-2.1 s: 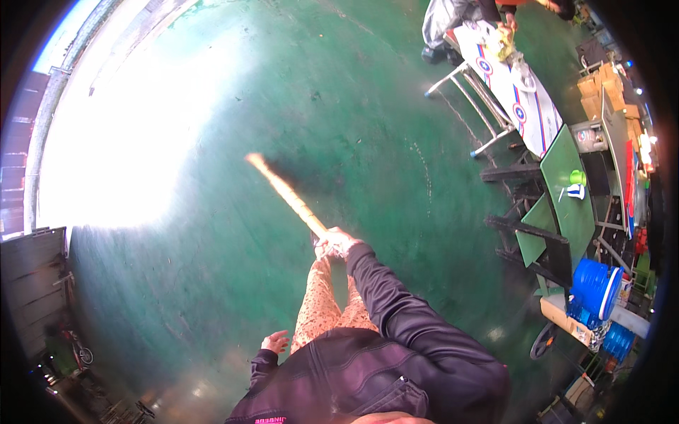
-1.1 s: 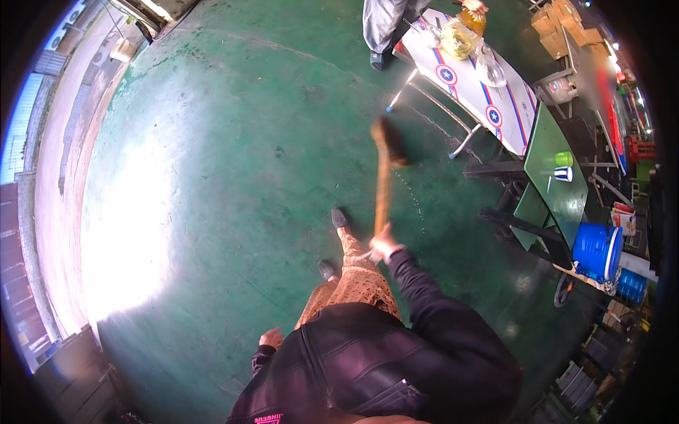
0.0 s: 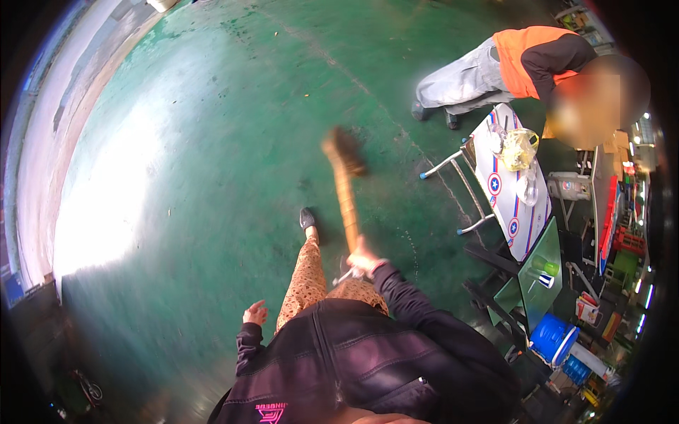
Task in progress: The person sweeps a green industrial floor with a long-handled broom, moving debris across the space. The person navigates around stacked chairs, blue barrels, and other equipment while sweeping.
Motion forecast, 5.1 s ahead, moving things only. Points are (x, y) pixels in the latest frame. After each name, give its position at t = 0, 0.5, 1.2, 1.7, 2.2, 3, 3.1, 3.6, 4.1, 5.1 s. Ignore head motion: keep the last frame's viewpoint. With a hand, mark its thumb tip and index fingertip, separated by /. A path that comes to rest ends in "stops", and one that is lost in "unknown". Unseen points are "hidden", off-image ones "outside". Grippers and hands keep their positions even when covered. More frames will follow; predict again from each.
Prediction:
long-handled straw broom: (344, 184) (280, 136) (325, 95) (285, 48) (408, 15) (218, 35) (228, 25) (434, 8) (416, 17) (514, 51)
left hand: (264, 309)/(263, 301) (235, 268)/(236, 260) (255, 254)/(256, 247) (248, 198)/(250, 193) (211, 174)/(213, 172) (206, 130)/(209, 128) (204, 129)/(208, 128) (217, 86)/(222, 87) (279, 10)/(279, 16) outside
right hand: (351, 257)/(360, 238) (321, 210)/(326, 187) (337, 155)/(347, 139) (337, 96)/(330, 88) (404, 32)/(405, 31) (243, 54)/(248, 54) (257, 44)/(263, 44) (416, 24)/(421, 27) (388, 29)/(400, 31) (497, 45)/(495, 43)

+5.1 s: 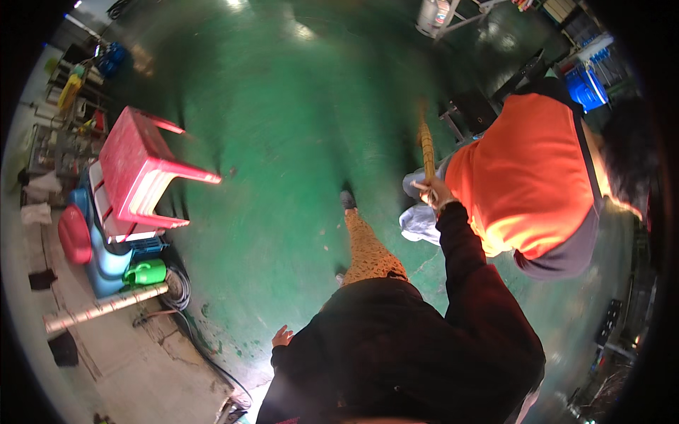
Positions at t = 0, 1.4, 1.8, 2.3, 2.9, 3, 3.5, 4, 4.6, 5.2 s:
long-handled straw broom: (426, 145) (420, 63) (332, 74) (394, 13) (359, 13) (352, 13) outside outside outside outside
left hand: (288, 333)/(286, 327) (268, 148)/(269, 150) (266, 107)/(268, 109) (284, 106)/(285, 107) (313, 38)/(313, 43) (317, 41)/(317, 45) (302, 31)/(301, 34) (321, 5)/(320, 8) outside (354, 35)/(353, 38)
right hand: (423, 179)/(423, 184) (413, 85)/(422, 82) (371, 102)/(369, 99) (419, 34)/(420, 36) (376, 28)/(381, 26) (369, 27)/(372, 27) outside outside outside outside

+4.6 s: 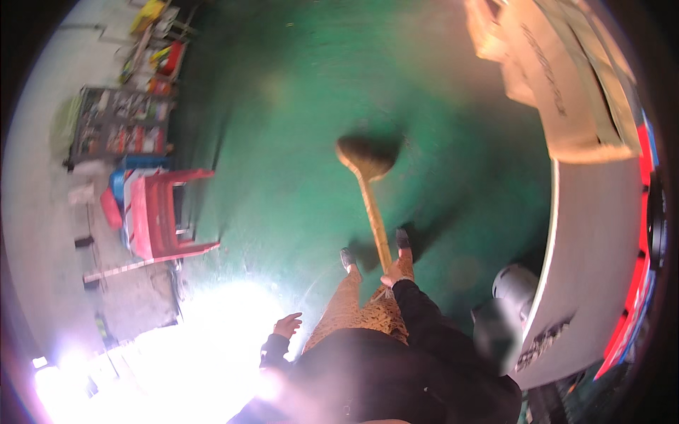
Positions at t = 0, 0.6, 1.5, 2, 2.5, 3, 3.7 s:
long-handled straw broom: (369, 198) (285, 174) (203, 269) (189, 231) (204, 304) (184, 309) (184, 314)
left hand: (296, 322)/(299, 314) (289, 341)/(295, 334) (302, 341)/(302, 336) (261, 354)/(262, 350) (310, 364)/(311, 360) (271, 358)/(273, 355) (238, 323)/(241, 321)
right hand: (384, 274)/(390, 269) (336, 233)/(338, 230) (216, 257)/(219, 260) (203, 234)/(202, 232) (221, 320)/(220, 318) (189, 297)/(191, 297) (190, 310)/(190, 311)

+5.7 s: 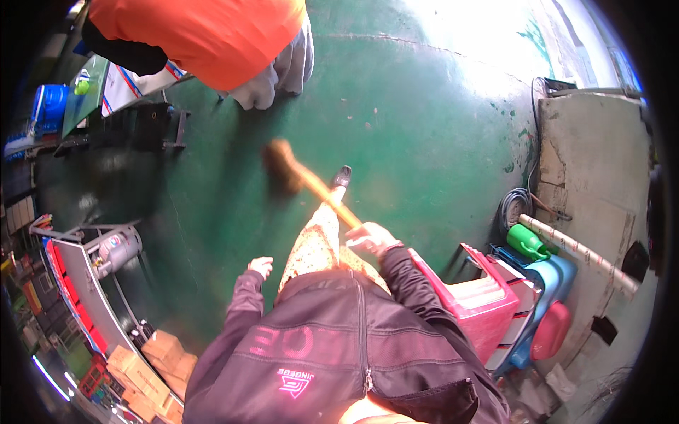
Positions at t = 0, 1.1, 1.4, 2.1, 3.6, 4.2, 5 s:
long-handled straw broom: (312, 183) (498, 124) (521, 154) (491, 89) (541, 85) (501, 48) (501, 17)
left hand: (269, 264)/(273, 258) (386, 129)/(387, 125) (400, 124)/(401, 123) (393, 66)/(394, 69) (536, 120)/(530, 114) (493, 50)/(492, 53) (498, 20)/(499, 22)
right hand: (356, 236)/(355, 234) (486, 181)/(487, 184) (488, 222)/(490, 222) (483, 123)/(480, 123) (538, 112)/(538, 113) (544, 161)/(539, 161) (547, 114)/(542, 114)

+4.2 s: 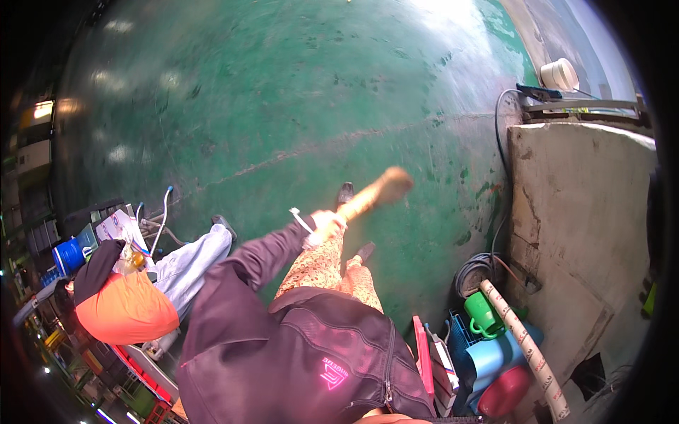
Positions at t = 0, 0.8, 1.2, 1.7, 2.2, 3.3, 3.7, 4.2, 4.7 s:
long-handled straw broom: (366, 198) (348, 159) (278, 90) (330, 249) (312, 74) (317, 7) outside (216, 68) outside
left hand: (341, 226)/(343, 228) (336, 181)/(338, 183) (299, 156)/(293, 153) (376, 246)/(373, 248) (346, 85)/(350, 86) (338, 25)/(342, 28) outside (244, 64)/(238, 69) outside
right hand: (404, 343)/(405, 338) (436, 278)/(435, 271) (498, 164)/(495, 163) (458, 7)/(449, 4) (454, 34)/(448, 36) (458, 12)/(452, 14) (482, 24)/(476, 25) outside outside

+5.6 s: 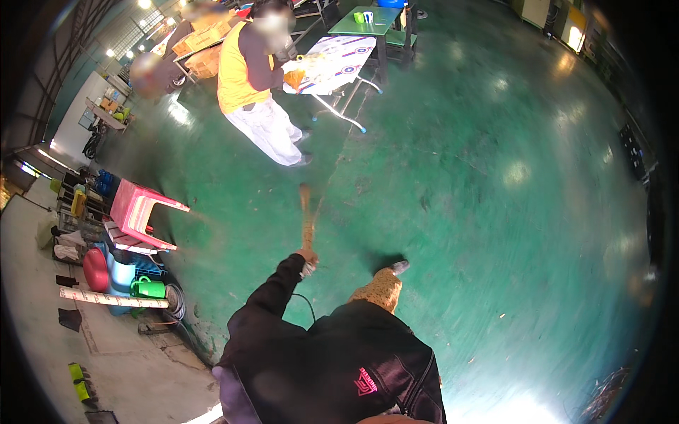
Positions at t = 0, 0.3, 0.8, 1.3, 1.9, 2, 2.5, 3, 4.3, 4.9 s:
long-handled straw broom: (309, 226) (337, 198) (452, 232) (448, 187) (410, 162) (431, 176) (525, 284) (511, 187) (498, 303) (525, 306)
left hand: (319, 259)/(314, 264) (346, 225)/(342, 230) (434, 270)/(431, 261) (418, 212)/(411, 212) (400, 193)/(397, 190) (414, 211)/(411, 209) (506, 290)/(503, 288) (490, 204)/(486, 199) (510, 255)/(501, 271) (527, 265)/(527, 271)
right hand: (430, 376)/(436, 369) (439, 364)/(442, 357) (446, 349)/(447, 345) (467, 320)/(470, 313) (441, 373)/(443, 369) (421, 382)/(424, 379) (420, 383)/(423, 378) (459, 373)/(462, 369) (443, 269)/(444, 272) (386, 205)/(387, 211)

